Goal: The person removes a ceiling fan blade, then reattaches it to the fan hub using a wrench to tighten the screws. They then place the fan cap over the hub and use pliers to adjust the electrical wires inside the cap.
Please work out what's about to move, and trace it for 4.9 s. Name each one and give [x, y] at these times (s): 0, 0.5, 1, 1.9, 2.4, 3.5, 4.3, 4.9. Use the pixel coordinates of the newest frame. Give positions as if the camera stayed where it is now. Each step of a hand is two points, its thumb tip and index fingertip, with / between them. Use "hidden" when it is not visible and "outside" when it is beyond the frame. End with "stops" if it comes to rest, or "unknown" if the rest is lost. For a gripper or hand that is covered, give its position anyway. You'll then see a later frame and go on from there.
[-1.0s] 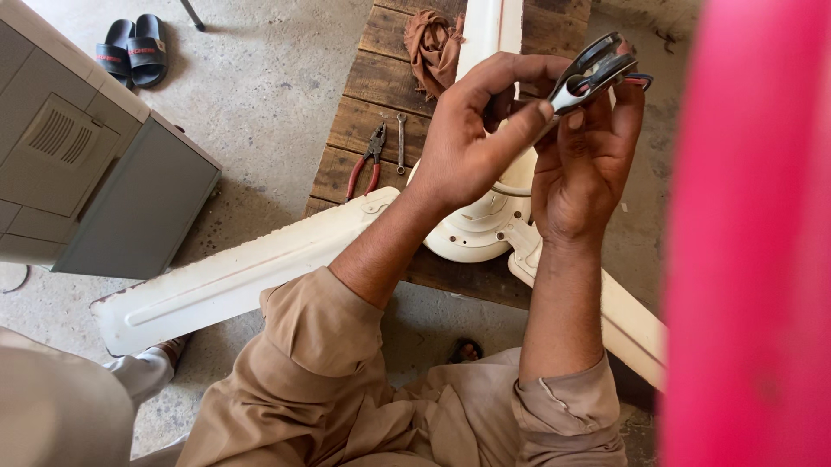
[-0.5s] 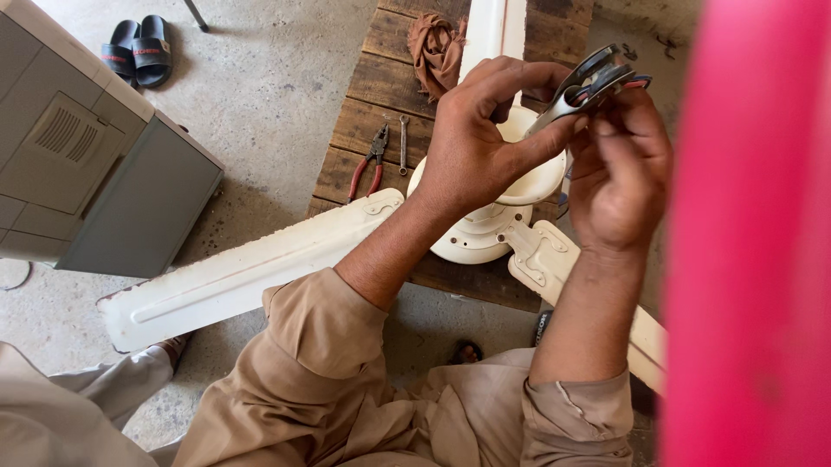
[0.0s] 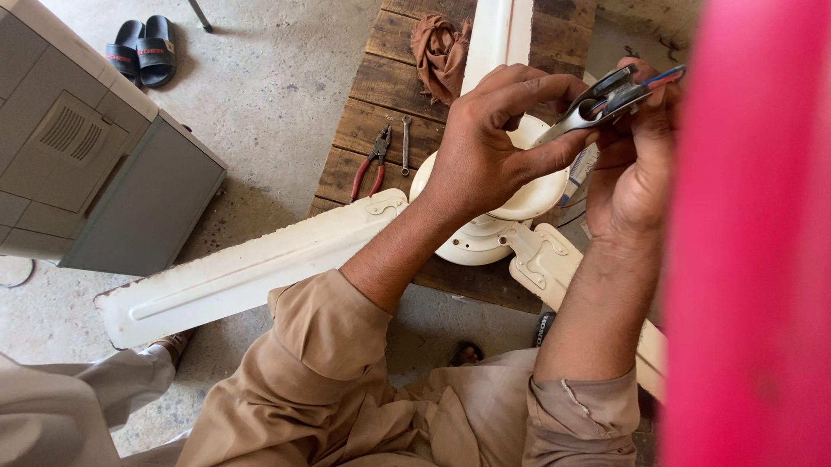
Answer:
fan downrod with metal shackle: [592, 106] [592, 101] [584, 91] [588, 95] [594, 96] [592, 93] [597, 86] [585, 90]
red and blue electrical wires: [660, 79] [628, 102] [632, 86] [639, 95] [644, 100] [643, 91] hidden hidden
left hand: [584, 142]/[580, 84] [581, 139]/[573, 82] [573, 128]/[562, 78] [553, 133]/[574, 72] [558, 132]/[577, 80] [556, 103]/[573, 70] [569, 123]/[572, 75] [549, 96]/[562, 79]
right hand: [663, 95]/[645, 85] [629, 107]/[621, 105] [597, 121]/[629, 82] [589, 117]/[620, 83] [608, 112]/[661, 76] [601, 115]/[653, 75] [602, 108]/[650, 69] [595, 107]/[636, 70]

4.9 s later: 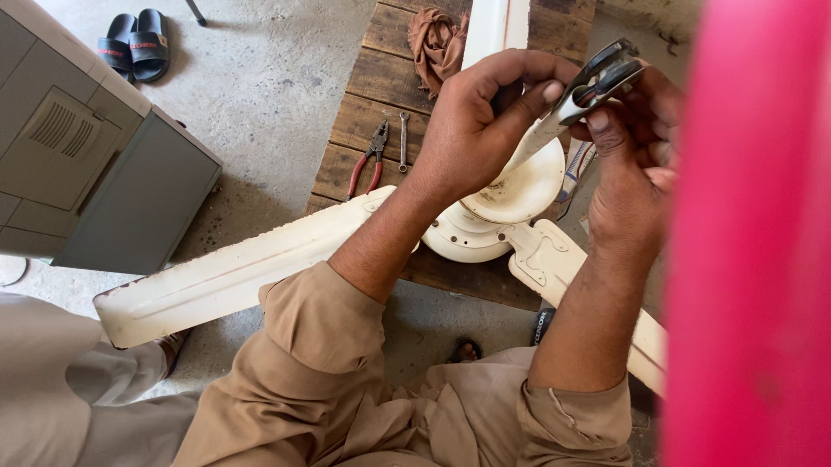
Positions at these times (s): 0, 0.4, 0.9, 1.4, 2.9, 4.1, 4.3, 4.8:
left hand: [554, 94]/[566, 77] [558, 91]/[571, 42] [556, 93]/[559, 74] [559, 92]/[563, 72] [539, 89]/[556, 69] [588, 111]/[565, 87] [583, 109]/[560, 85] [583, 104]/[570, 65]
right hand: [600, 105]/[642, 68] [600, 107]/[640, 75] [594, 113]/[632, 79] [597, 111]/[636, 80] [552, 114]/[606, 87] [578, 109]/[627, 86] [573, 110]/[641, 98] [578, 112]/[640, 108]

